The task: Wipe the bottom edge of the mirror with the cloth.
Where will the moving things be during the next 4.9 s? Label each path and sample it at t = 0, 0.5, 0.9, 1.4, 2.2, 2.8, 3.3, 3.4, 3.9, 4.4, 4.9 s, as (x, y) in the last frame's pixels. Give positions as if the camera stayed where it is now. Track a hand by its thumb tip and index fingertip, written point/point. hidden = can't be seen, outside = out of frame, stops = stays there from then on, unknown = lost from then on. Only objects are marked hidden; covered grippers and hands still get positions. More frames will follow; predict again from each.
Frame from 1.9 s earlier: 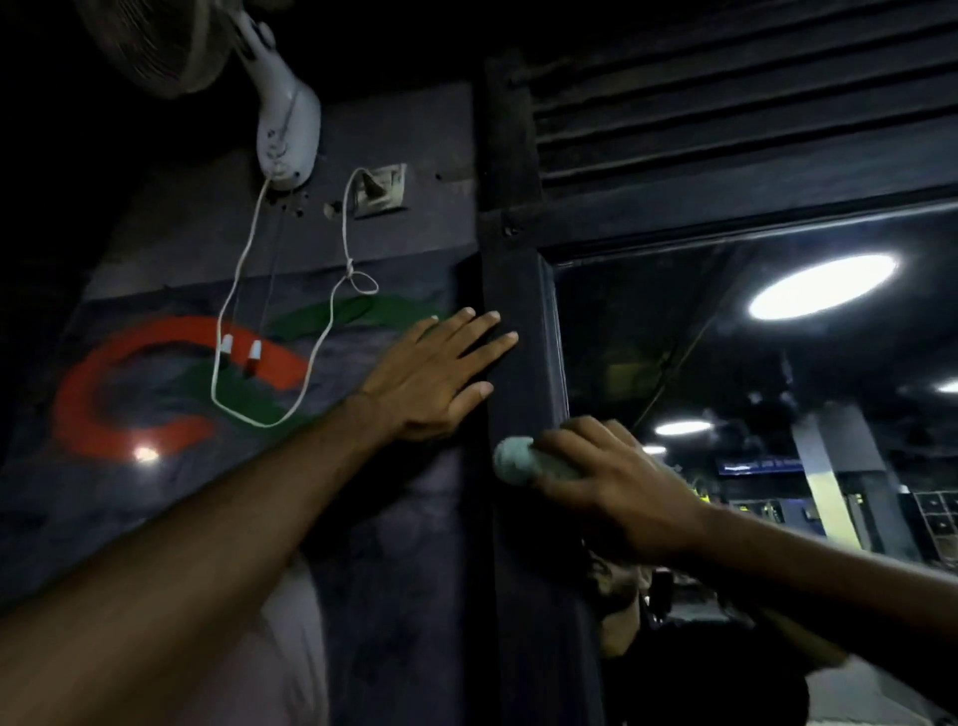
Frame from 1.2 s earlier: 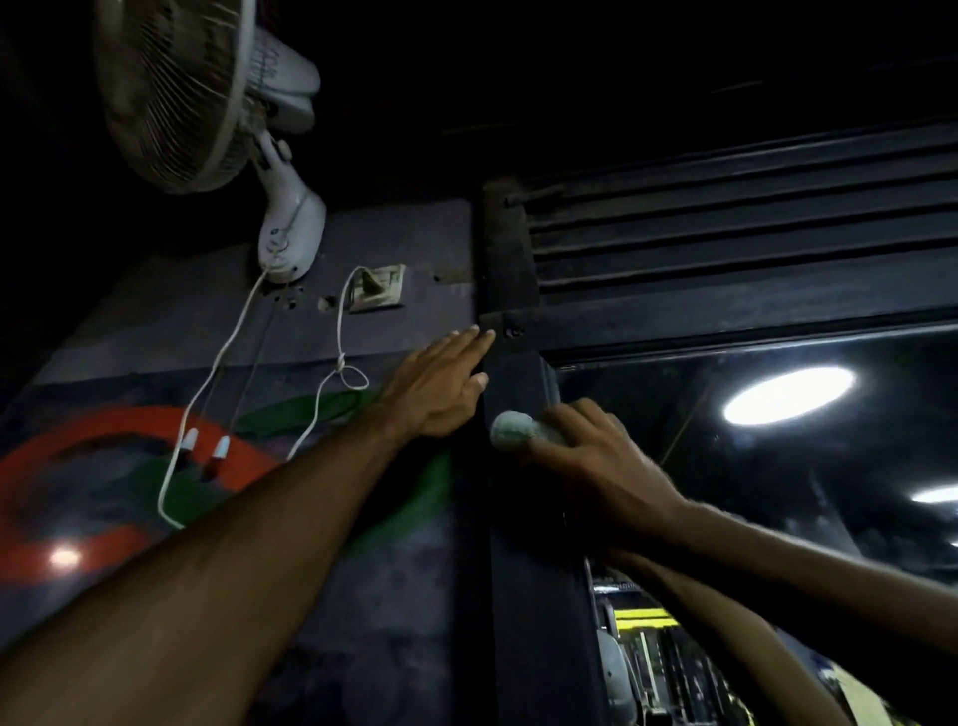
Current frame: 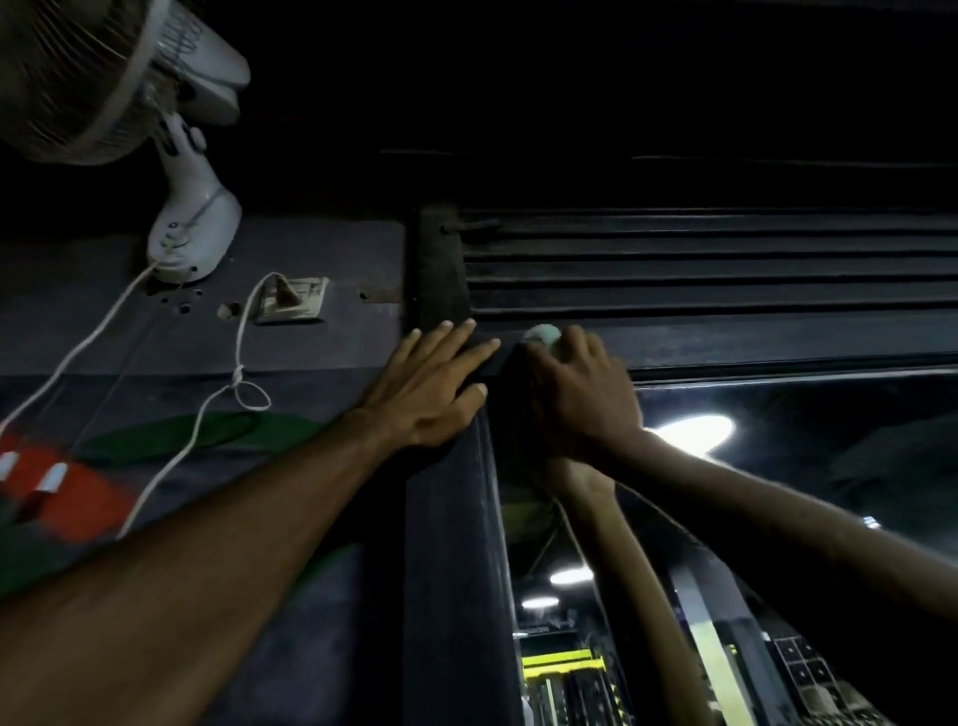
light green cloth: (543, 341) (661, 337) (734, 331) (839, 321) (952, 320) outside outside outside outside outside outside
left hand: (482, 382)/(493, 329) (589, 396)/(579, 341) (676, 399)/(663, 341) (773, 389)/(752, 334) (879, 380)/(842, 322) outside/(945, 321) outside outside outside outside outside
right hand: (524, 393)/(527, 340) (653, 371)/(651, 336) (727, 374)/(713, 328) (835, 361)/(822, 309) (940, 354)/(935, 310) outside outside outside outside outside outside

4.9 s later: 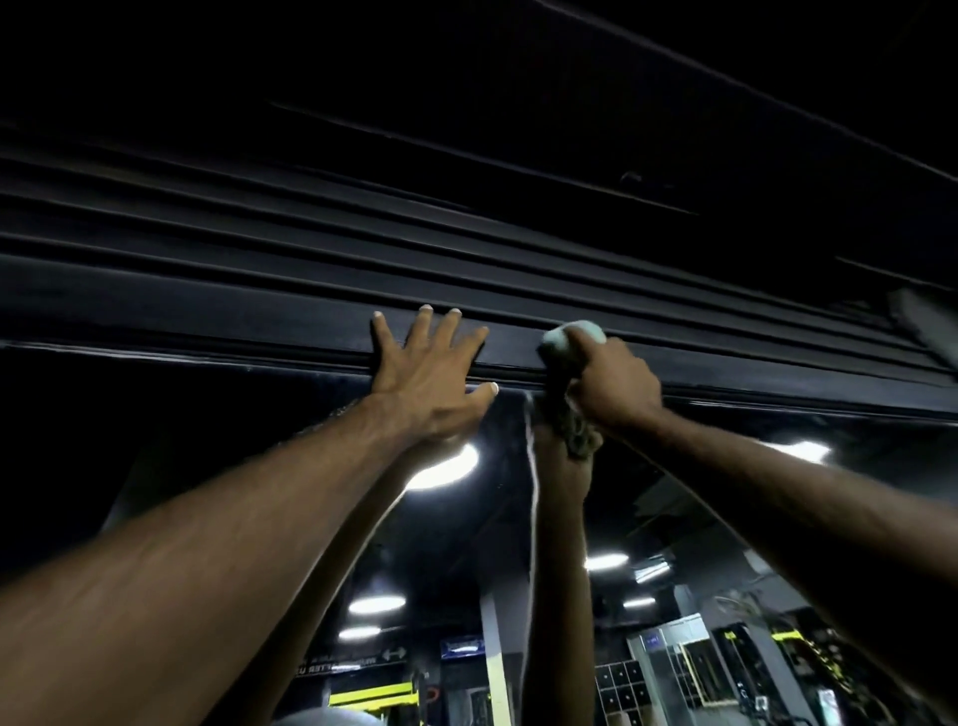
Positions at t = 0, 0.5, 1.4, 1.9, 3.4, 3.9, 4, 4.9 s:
light green cloth: (570, 346) (664, 362) (788, 369) (834, 381) (940, 394) outside outside outside
left hand: (496, 382)/(483, 319) (616, 393)/(596, 335) (744, 406)/(723, 355) (791, 406)/(764, 358) (937, 425)/(903, 383) outside/(944, 390) outside/(951, 392) outside
right hand: (577, 385)/(562, 332) (680, 381)/(665, 335) (798, 388)/(790, 353) (829, 402)/(817, 377) (946, 412)/(935, 381) outside outside outside

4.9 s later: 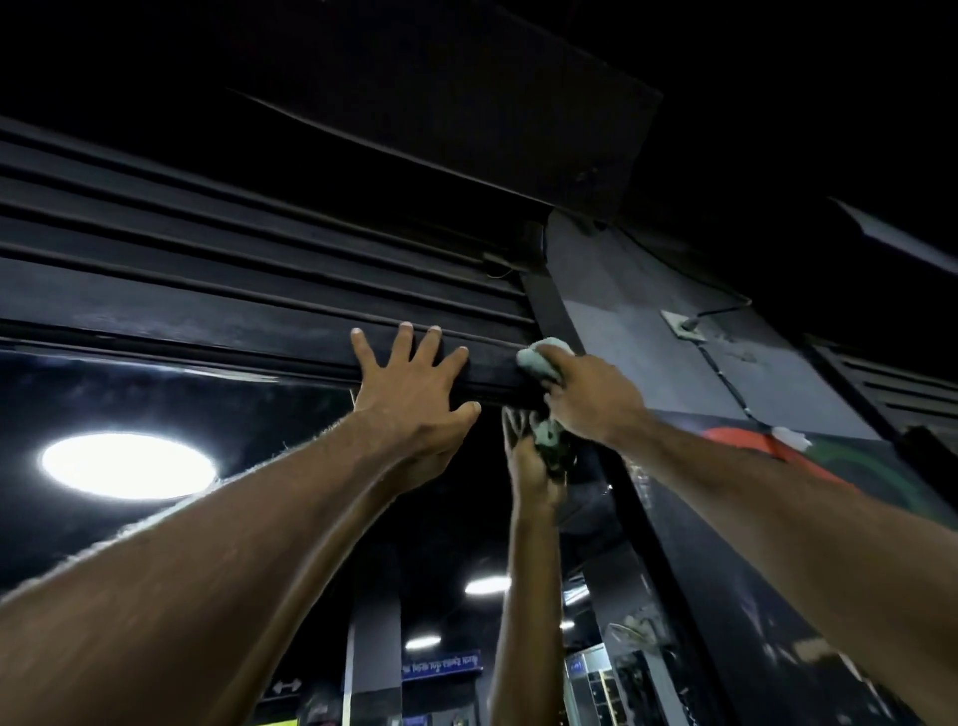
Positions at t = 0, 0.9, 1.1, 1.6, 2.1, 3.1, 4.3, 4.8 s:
light green cloth: (543, 361) (606, 389) (614, 432) (627, 447) (650, 526) outside outside hidden
left hand: (478, 399)/(463, 340) (575, 430)/(560, 369) (570, 436)/(558, 376) (585, 480)/(572, 423) (602, 550)/(584, 479) outside/(638, 665) outside unknown
right hand: (552, 387)/(533, 349) (641, 420)/(601, 399) (646, 443)/(607, 429) (649, 467)/(612, 452) (679, 551)/(629, 496) outside outside unknown

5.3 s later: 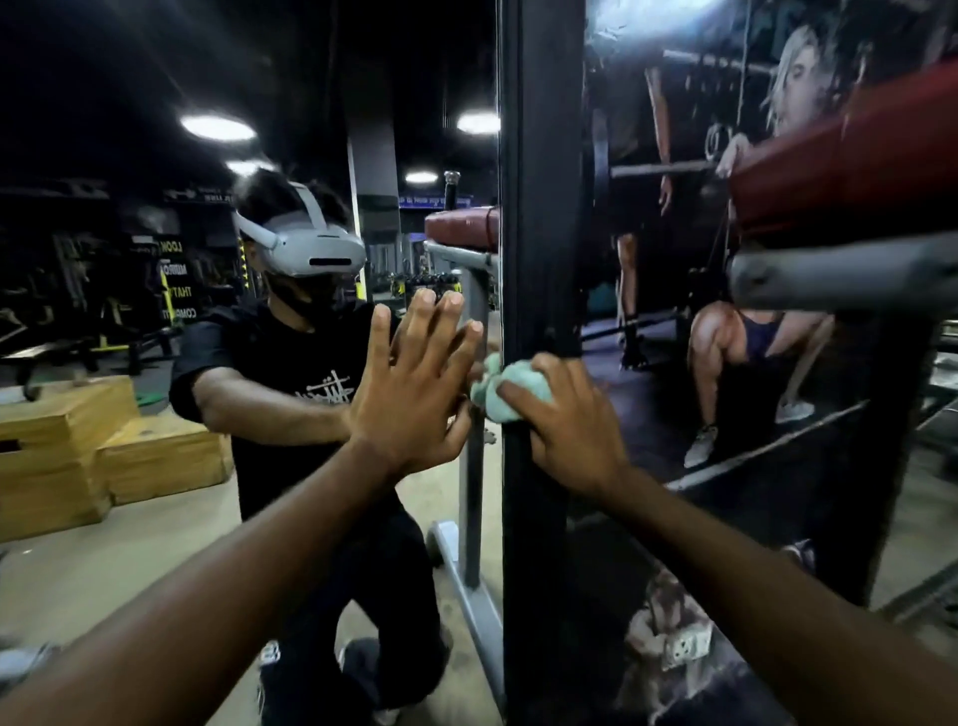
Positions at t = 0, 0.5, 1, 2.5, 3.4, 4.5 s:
light green cloth: (518, 391) (518, 420) (516, 533) (523, 717) outside outside
left hand: (464, 398)/(467, 315) (471, 423)/(475, 347) (464, 538)/(466, 472) outside/(468, 716) outside outside
right hand: (523, 419)/(498, 387) (529, 445)/(505, 413) (524, 553)/(500, 531) outside/(508, 708) outside outside

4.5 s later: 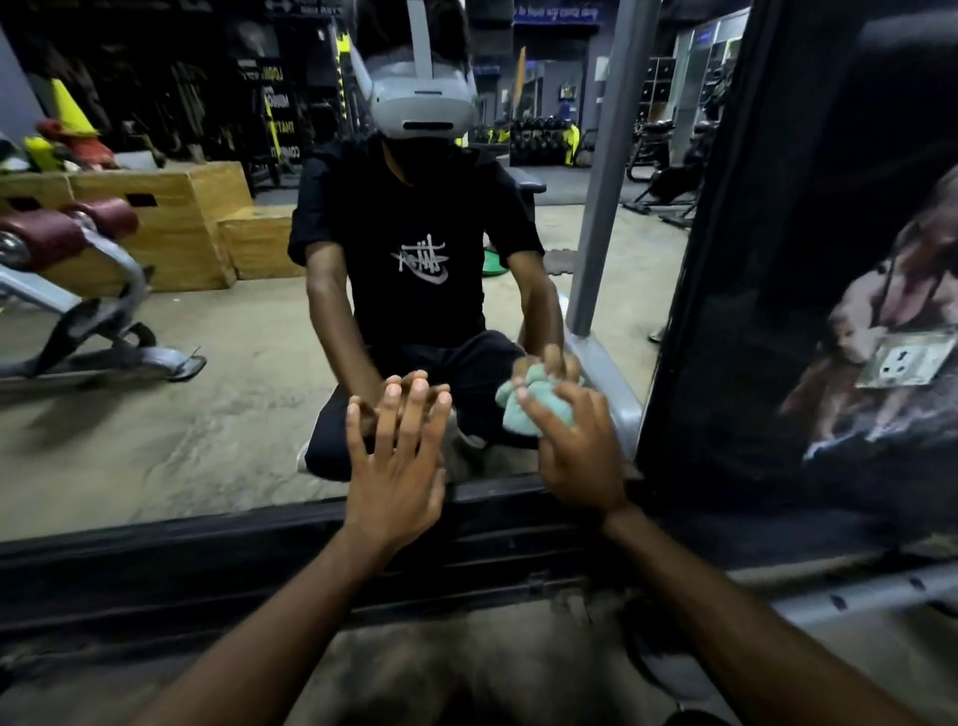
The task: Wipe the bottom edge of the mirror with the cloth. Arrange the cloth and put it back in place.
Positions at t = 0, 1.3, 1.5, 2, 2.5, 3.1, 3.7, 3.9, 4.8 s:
left hand: (434, 470)/(433, 394) outside/(34, 351) unknown
right hand: (552, 427)/(528, 388) (149, 345)/(177, 371) (469, 86)/(398, 94) unknown

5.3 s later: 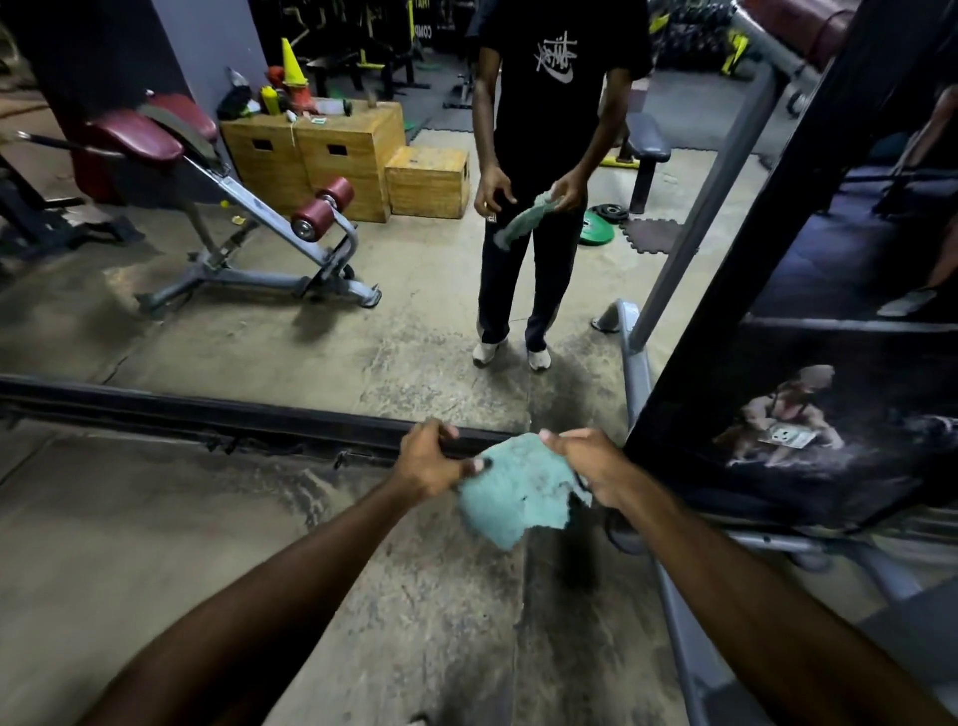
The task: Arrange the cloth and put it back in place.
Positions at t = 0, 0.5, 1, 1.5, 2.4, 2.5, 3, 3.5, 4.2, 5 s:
light green cloth: (519, 486) (475, 477) (493, 478) (480, 474) (476, 472) (467, 479) (471, 449) (452, 489) (476, 488) (446, 499)
left hand: (482, 470)/(456, 449) (477, 455)/(480, 463) (479, 431)/(462, 437) (423, 416)/(411, 435) (464, 470)/(455, 419) (461, 477)/(458, 449) (465, 415)/(449, 416) (457, 447)/(435, 414) (451, 495)/(452, 462) (427, 460)/(435, 471)
right hand: (541, 439)/(544, 457) (492, 465)/(498, 445) (491, 442)/(496, 445) (541, 429)/(542, 441) (497, 441)/(489, 432) (500, 446)/(489, 438) (509, 432)/(499, 423) (484, 464)/(512, 439) (508, 476)/(506, 452) (440, 488)/(482, 461)

